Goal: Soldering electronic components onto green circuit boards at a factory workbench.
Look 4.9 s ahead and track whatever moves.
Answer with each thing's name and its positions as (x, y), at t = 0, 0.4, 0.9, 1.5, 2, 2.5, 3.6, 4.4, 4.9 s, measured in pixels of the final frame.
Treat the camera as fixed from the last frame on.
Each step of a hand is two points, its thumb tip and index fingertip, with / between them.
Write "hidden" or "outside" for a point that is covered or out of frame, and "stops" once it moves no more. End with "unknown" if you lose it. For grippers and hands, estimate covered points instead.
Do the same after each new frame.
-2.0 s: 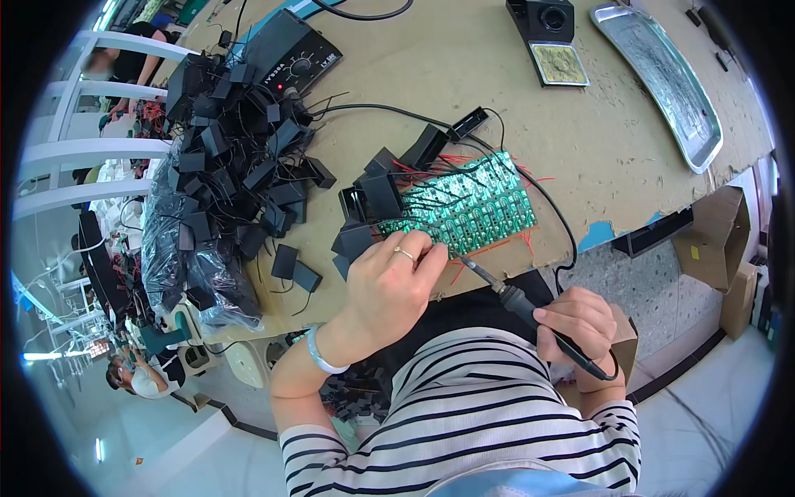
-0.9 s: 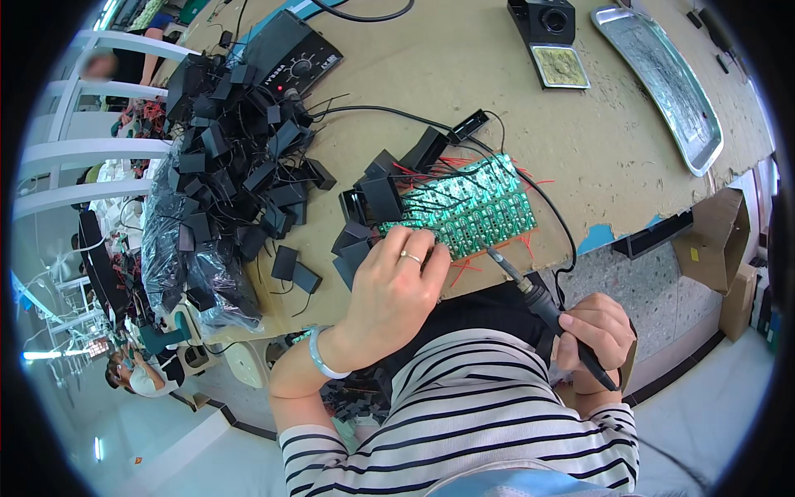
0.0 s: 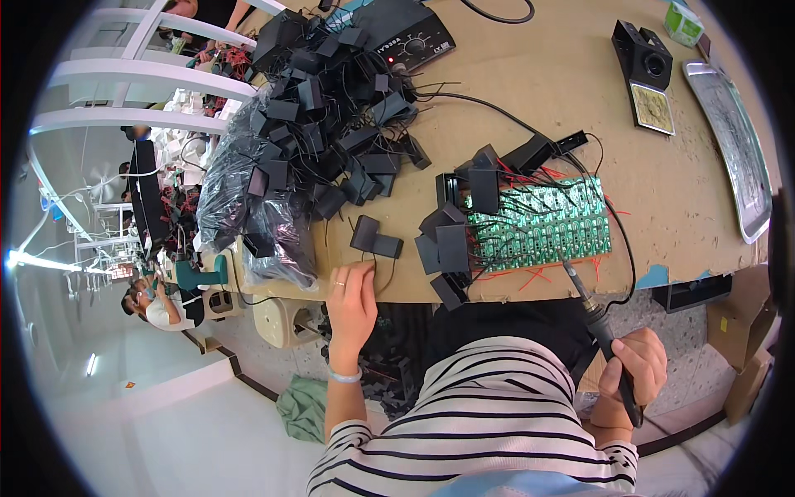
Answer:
soldering iron: (601, 335) (598, 334) (604, 326) (595, 315) (579, 318) (588, 326) (583, 319) (607, 322) (603, 326)
black battery holder with wires: (388, 246) (393, 244) hidden hidden hidden hidden hidden hidden (468, 201)
left hand: (367, 273)/(370, 264) (381, 291)/(401, 279) (465, 243)/(475, 234) (511, 219)/(522, 215) (513, 224)/(523, 219) (518, 226)/(522, 220) (513, 231)/(522, 227) (518, 231)/(527, 217) (463, 266)/(505, 251)
right hand: (612, 355)/(617, 344) (608, 352)/(614, 342) (609, 333)/(615, 328) (597, 322)/(604, 313) (584, 328)/(586, 321) (594, 336)/(598, 328) (588, 329)/(591, 321) (609, 340)/(620, 332) (608, 344)/(617, 337)

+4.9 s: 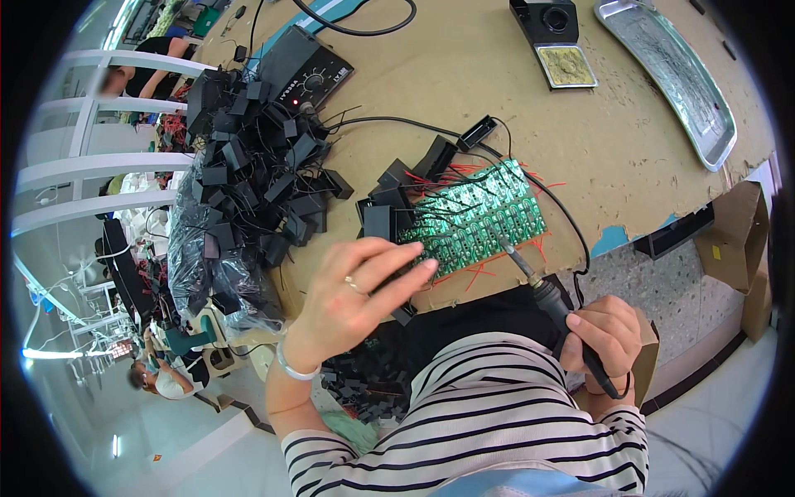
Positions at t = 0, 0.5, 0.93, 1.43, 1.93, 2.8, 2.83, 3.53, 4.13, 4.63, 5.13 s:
soldering iron: (555, 308) (560, 311) (548, 318) (540, 318) (531, 323) (572, 313) (573, 313) (670, 246) (668, 242) (660, 248) (553, 320)
left hand: (394, 285)/(426, 262) (424, 266)/(446, 253) (431, 267)/(477, 243) (455, 253)/(459, 245) (456, 256)/(459, 245) (434, 262)/(446, 246) (420, 264)/(431, 247) (442, 252)/(448, 247) (443, 249)/(443, 242) (439, 251)/(442, 246) (449, 256)/(455, 244)
right hand: (567, 324)/(571, 317) (572, 325)/(575, 319) (562, 330)/(562, 323) (552, 328)/(552, 322) (547, 334)/(542, 331) (582, 328)/(585, 323) (582, 327)/(586, 322) (673, 258)/(672, 254) (676, 243)/(677, 237) (670, 257)/(669, 250) (569, 332)/(569, 325)

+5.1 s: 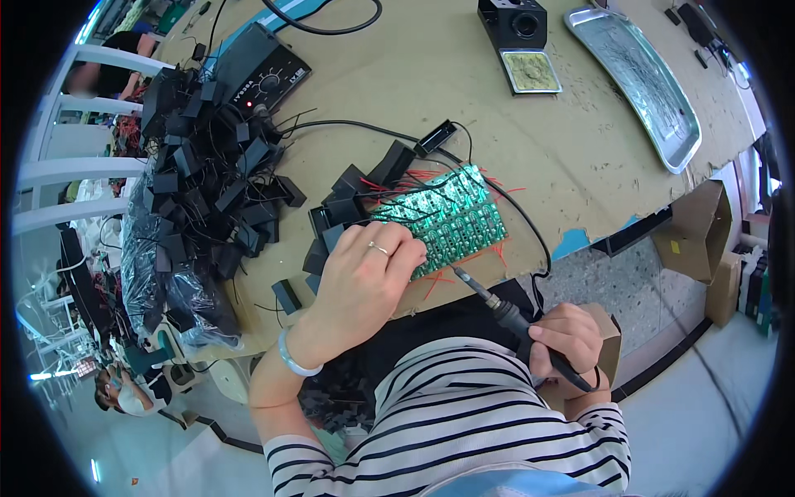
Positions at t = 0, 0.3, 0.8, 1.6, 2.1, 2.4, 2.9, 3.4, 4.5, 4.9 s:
soldering iron: (518, 324) (507, 325) (507, 324) (531, 316) (534, 315) (536, 319) (548, 303) (542, 308) (509, 303) (502, 310)
left hand: (408, 265)/(414, 252) (410, 267)/(411, 257) (411, 269)/(417, 259) (408, 269)/(416, 260) (409, 269)/(416, 258) (408, 268)/(414, 253) (252, 311)/(241, 308) (241, 303)/(242, 291) (404, 241)/(416, 228) (411, 244)/(416, 235)
right hand: (535, 335)/(535, 329) (524, 333)/(521, 328) (518, 332)/(519, 325) (541, 327)/(544, 321) (546, 327)/(550, 322) (547, 329)/(551, 323) (566, 320)/(569, 312) (557, 319)/(558, 311) (517, 309)/(518, 305) (513, 318)/(512, 316)

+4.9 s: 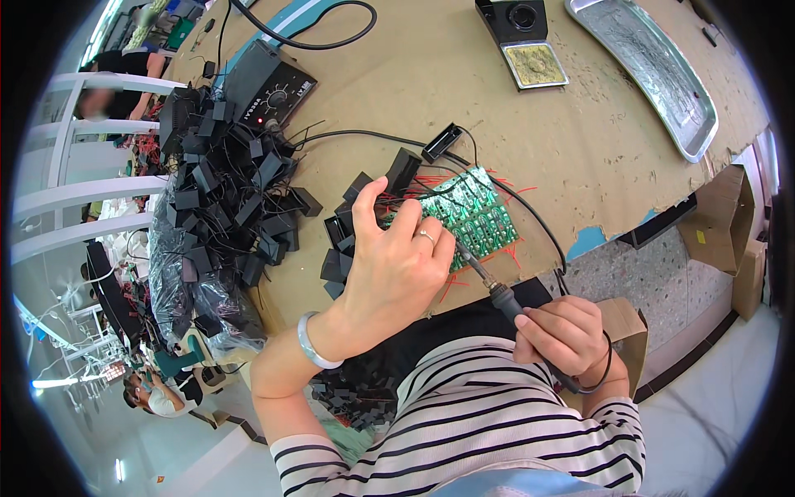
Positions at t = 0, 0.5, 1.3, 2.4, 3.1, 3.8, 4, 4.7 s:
soldering iron: (514, 312) (545, 309) (545, 322) (524, 324) (552, 317) (561, 306) (556, 306) (553, 308)
black battery holder with wires: hidden hidden hidden hidden hidden (286, 232) (286, 232) (297, 219)
left hand: (423, 250)/(427, 241) (420, 252)/(420, 247) (412, 269)/(433, 233) (431, 272)/(443, 256) (433, 272)/(443, 255) (272, 215)/(254, 207) (272, 215)/(260, 205) (280, 225)/(278, 219)
right hand: (527, 320)/(524, 318) (556, 318)/(555, 313) (556, 331)/(558, 326) (537, 330)/(534, 326) (562, 327)/(564, 323) (579, 319)/(579, 312) (573, 321)/(574, 312) (570, 321)/(572, 313)

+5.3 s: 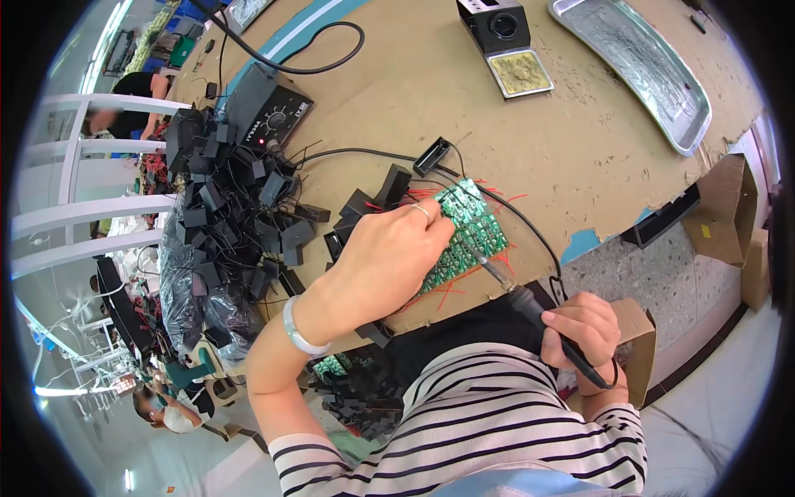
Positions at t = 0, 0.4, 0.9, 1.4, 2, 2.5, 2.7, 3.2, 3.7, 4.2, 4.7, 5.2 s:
soldering iron: (535, 314) (530, 308) (524, 309) (563, 304) (560, 318) (534, 326) (531, 323) (530, 325) (550, 322) (567, 319) (551, 316) (550, 317)
left hand: (423, 248)/(431, 238) (441, 238)/(440, 230) (441, 239)/(437, 233) (440, 237)/(436, 233) (418, 303)/(440, 282) (448, 260)/(446, 254) (448, 259)/(447, 251) (446, 260)/(447, 252) (446, 262)/(448, 252) (392, 260)/(376, 232) (266, 292)/(274, 285) (257, 270)/(247, 239)
right hand: (544, 322)/(545, 314) (538, 315)/(537, 307) (534, 316)/(528, 309) (572, 322)/(576, 317) (570, 330)/(574, 324) (545, 334)/(547, 328) (543, 332)/(544, 327) (541, 334)/(539, 330) (559, 330)/(562, 325) (581, 334)/(582, 328) (567, 332)/(567, 323) (564, 325)/(564, 320)

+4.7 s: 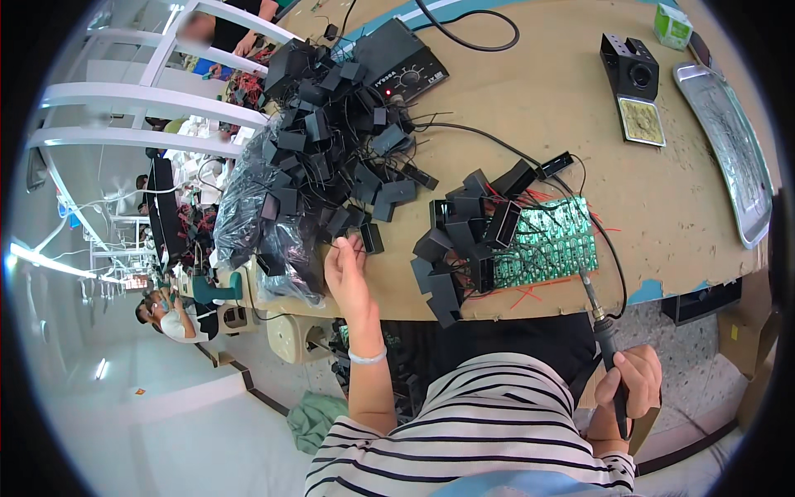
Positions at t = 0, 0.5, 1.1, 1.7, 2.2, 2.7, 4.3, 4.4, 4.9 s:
soldering iron: (607, 345) (607, 346) (608, 340) (596, 330) (598, 341) (605, 344) (581, 351) (580, 351) (607, 355)
left hand: (339, 239)/(344, 236) (350, 212)/(349, 179) (533, 242)/(553, 242) (540, 237)/(545, 235) (542, 239)/(546, 237) (535, 254)/(548, 237) (545, 272)/(547, 265) stops
right hand: (616, 365)/(619, 356) (613, 359)/(620, 351) (614, 349)/(618, 344) (601, 339)/(605, 333) (602, 355)/(606, 347) (609, 359)/(615, 352) (585, 367)/(587, 361) (584, 368)/(588, 363) (608, 372)/(616, 364)

